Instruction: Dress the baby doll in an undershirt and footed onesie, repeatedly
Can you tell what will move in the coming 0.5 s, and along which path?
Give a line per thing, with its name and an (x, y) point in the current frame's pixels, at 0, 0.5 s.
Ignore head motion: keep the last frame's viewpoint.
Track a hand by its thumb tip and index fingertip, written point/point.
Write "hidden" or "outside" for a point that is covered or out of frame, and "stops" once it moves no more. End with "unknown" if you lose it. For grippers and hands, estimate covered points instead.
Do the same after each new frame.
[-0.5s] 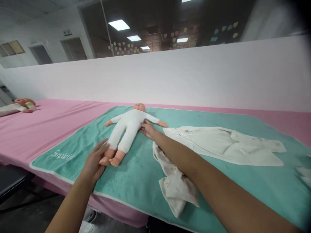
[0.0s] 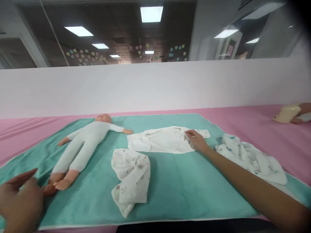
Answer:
right hand: (185, 134)/(184, 133) (196, 137)/(197, 135)

